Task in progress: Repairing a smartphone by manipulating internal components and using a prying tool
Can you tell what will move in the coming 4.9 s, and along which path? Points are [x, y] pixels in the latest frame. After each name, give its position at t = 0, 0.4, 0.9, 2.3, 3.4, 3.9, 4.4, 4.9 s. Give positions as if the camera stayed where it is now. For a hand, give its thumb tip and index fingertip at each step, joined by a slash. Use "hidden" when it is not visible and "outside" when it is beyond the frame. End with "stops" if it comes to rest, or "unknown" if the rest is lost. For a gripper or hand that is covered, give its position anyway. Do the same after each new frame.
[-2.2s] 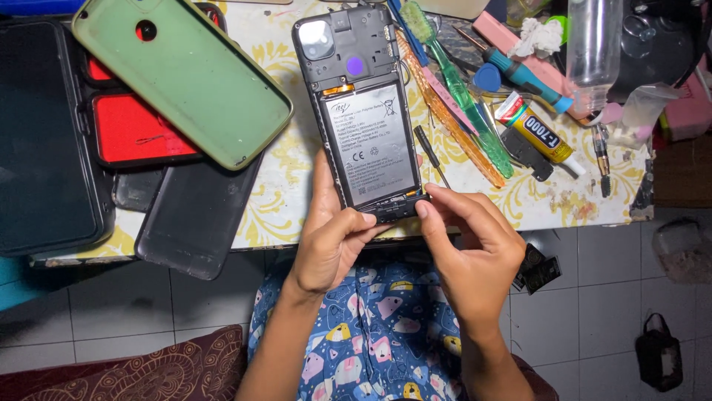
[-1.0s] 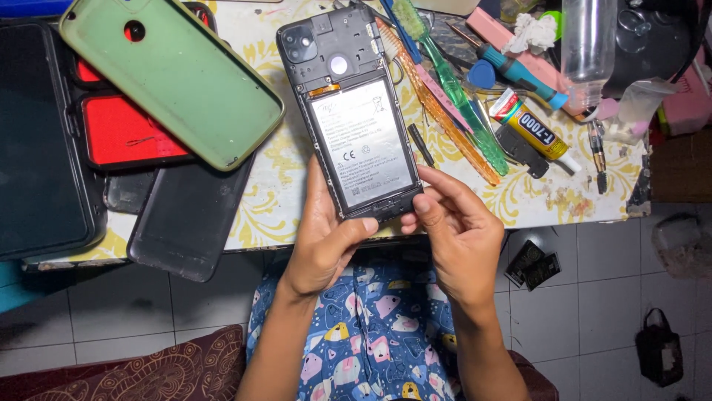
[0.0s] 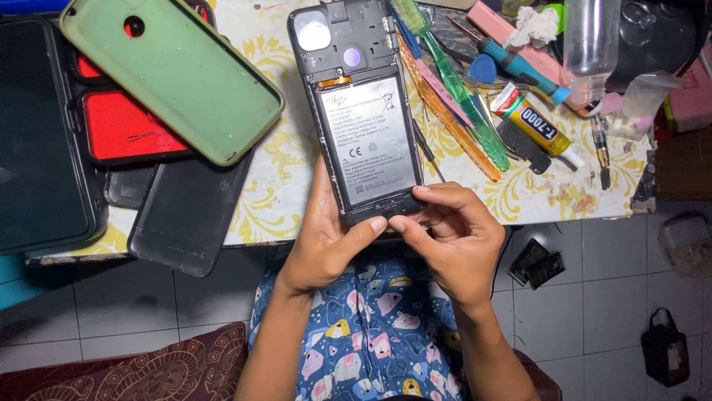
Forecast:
opened smartphone with exposed battery: [357, 111] [355, 112] [361, 114] [357, 111] [348, 108] [348, 113] [342, 114] [329, 130]
black plastic phone speaker cover: [385, 209] [383, 208] [385, 210] [381, 207] [379, 207] [376, 216] [376, 228] [487, 194]
left hand: [381, 218]/[356, 140] [378, 214]/[353, 140] [363, 191]/[346, 134] [379, 194]/[338, 128] [376, 197]/[343, 136] [314, 173]/[327, 129] [316, 168]/[335, 136] [302, 176]/[298, 137]
right hand: [397, 224]/[421, 192] [423, 200]/[421, 177] [418, 204]/[423, 185] [408, 201]/[411, 173] [400, 214]/[419, 181] [401, 218]/[421, 192] [414, 234]/[417, 229] [522, 214]/[534, 207]

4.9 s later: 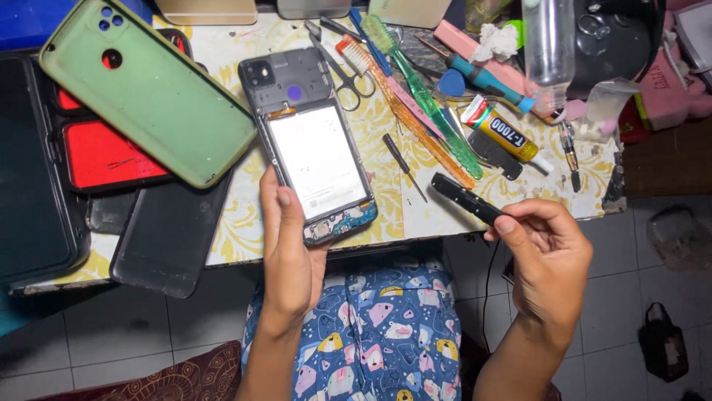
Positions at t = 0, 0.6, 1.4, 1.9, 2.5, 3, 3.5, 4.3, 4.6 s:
opened smartphone with exposed battery: [308, 147] [320, 163] [315, 162] [312, 166] [318, 165] [314, 165] [316, 161] [313, 151] [316, 147]
black plastic phone speaker cover: [467, 200] [431, 175] [413, 168] [425, 162] stops
thin black antenna cable: hidden hidden hidden hidden [369, 126] [397, 106] [429, 180] [431, 139] [438, 154]
left hand: [283, 192]/[279, 155] [289, 197]/[286, 168] [286, 196]/[297, 160] [283, 194]/[299, 159] [300, 198]/[305, 162] [307, 199]/[303, 159] [326, 208]/[303, 157] [345, 217]/[296, 155] [354, 219]/[298, 151]
right hand: [499, 218]/[511, 212] [410, 143]/[410, 138] [399, 125]/[403, 126] [419, 119]/[418, 121] [395, 131]/[382, 131] [413, 89]/[404, 90] [441, 158]/[442, 162] [424, 159]/[440, 124] [425, 171]/[422, 172]

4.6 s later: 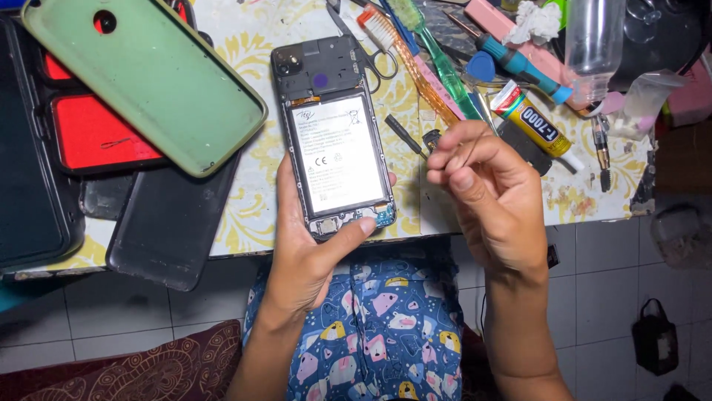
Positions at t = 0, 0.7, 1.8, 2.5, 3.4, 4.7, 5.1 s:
opened smartphone with exposed battery: [333, 137] [326, 132] [325, 135] [326, 137] [321, 132] stops
thin black antenna cable: [469, 151] [475, 164] [475, 178] [474, 189] [456, 176] [472, 186] [465, 178]
left hand: [372, 219]/[311, 140] [369, 222]/[303, 144] [370, 222]/[301, 145] [380, 223]/[308, 147] [381, 220]/[298, 151] [372, 220]/[295, 149] [377, 217]/[294, 146]
right hand: [453, 170]/[450, 170] [409, 202]/[421, 186] [406, 197]/[419, 188] [400, 206]/[413, 196] [397, 207]/[410, 192] [400, 198]/[405, 195] [399, 199]/[404, 191]

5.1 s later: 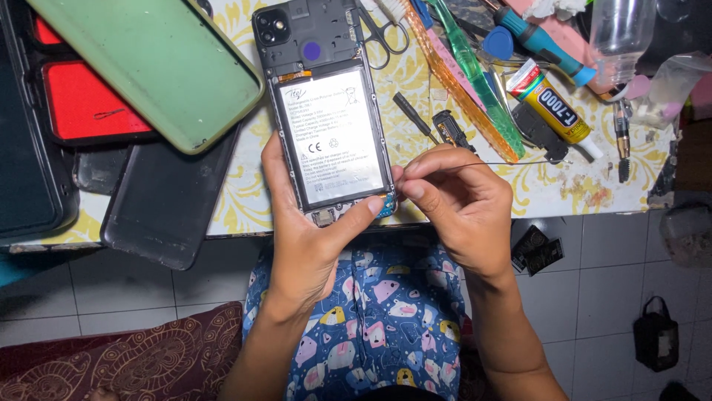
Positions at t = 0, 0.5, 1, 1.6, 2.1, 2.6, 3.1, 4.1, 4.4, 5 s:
opened smartphone with exposed battery: [324, 109] [325, 110] [325, 110] [323, 107] [322, 108] [321, 109] [324, 110] [343, 87] [340, 86] [341, 80]
thin black antenna cable: [478, 164] [478, 162] [479, 165] [479, 175] [482, 164] [479, 165] [466, 161] [449, 108] [446, 127] [464, 99]
small black screwdriver: [418, 120] [418, 120] [418, 120] [418, 120] [418, 120] [418, 120] [418, 120] [418, 115] [481, 121] [480, 182]
left hand: [383, 202]/[299, 124] [385, 203]/[301, 125] [386, 205]/[301, 126] [382, 203]/[291, 121] [382, 200]/[286, 118] [378, 201]/[285, 119] [384, 199]/[289, 123] [399, 176]/[306, 104] [401, 175]/[304, 104] [404, 166]/[310, 98]
right hand: [407, 184]/[412, 176] [406, 183]/[410, 175] [406, 187]/[411, 178] [399, 188]/[405, 182] [400, 187]/[406, 178] [400, 187]/[407, 178] [403, 190]/[410, 174] [413, 127]/[418, 100] [488, 107]/[482, 89] [460, 172]/[494, 178]

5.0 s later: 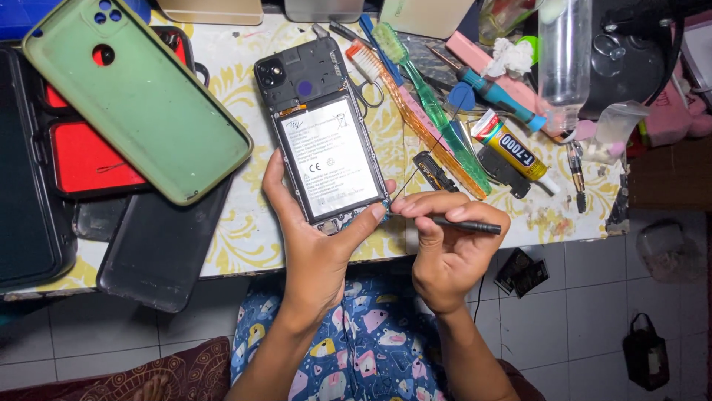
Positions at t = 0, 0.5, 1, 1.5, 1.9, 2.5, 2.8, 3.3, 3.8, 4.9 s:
thin black antenna cable: [429, 150] [402, 136] [406, 138] [403, 136] [400, 136] [394, 137] [390, 138] [388, 136] [386, 135] [397, 146]
small black screwdriver: [447, 222] [447, 220] [449, 218] [446, 215] [445, 215] [446, 222] [445, 221] [443, 225] [437, 236] [433, 151]
left hand: [380, 209]/[295, 150] [377, 209]/[289, 150] [378, 210]/[292, 150] [374, 208]/[290, 149] [373, 209]/[291, 150] [373, 211]/[295, 154] [374, 212]/[295, 153] [375, 209]/[292, 155] [369, 209]/[290, 157] [366, 222]/[290, 156]
right hand: [428, 215]/[457, 220] [426, 213]/[454, 218] [426, 211]/[455, 215] [425, 209]/[453, 214] [423, 209]/[451, 214] [424, 214]/[450, 220] [422, 213]/[450, 218] [418, 215]/[447, 223] [412, 221]/[432, 229] [426, 165]/[436, 148]

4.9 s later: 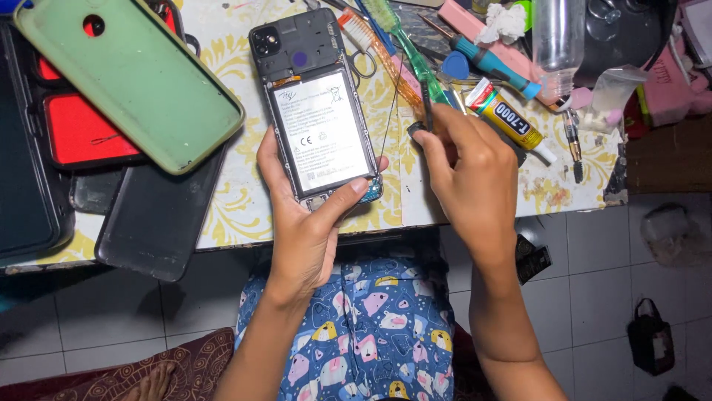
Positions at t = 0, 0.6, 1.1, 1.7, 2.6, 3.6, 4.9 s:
opened smartphone with exposed battery: [315, 109] [315, 109] [321, 111] [326, 111] [314, 111] [300, 113] [304, 114]
thin black antenna cable: [392, 109] [392, 105] [403, 117] [392, 120] [379, 123] [352, 112] [354, 116]
small black screwdriver: [428, 117] hidden hidden hidden hidden [403, 132] [430, 151]
left hand: [362, 185]/[286, 123] [364, 187]/[283, 127] [372, 193]/[292, 124] [373, 197]/[298, 122] [379, 171]/[301, 122] [367, 167]/[290, 115] [366, 171]/[292, 123]
right hand: [422, 133]/[432, 114] [390, 156]/[385, 130] [386, 142]/[390, 129] [376, 146]/[378, 128] [381, 133]/[393, 106] [412, 136]/[408, 131] [419, 152]/[450, 143]

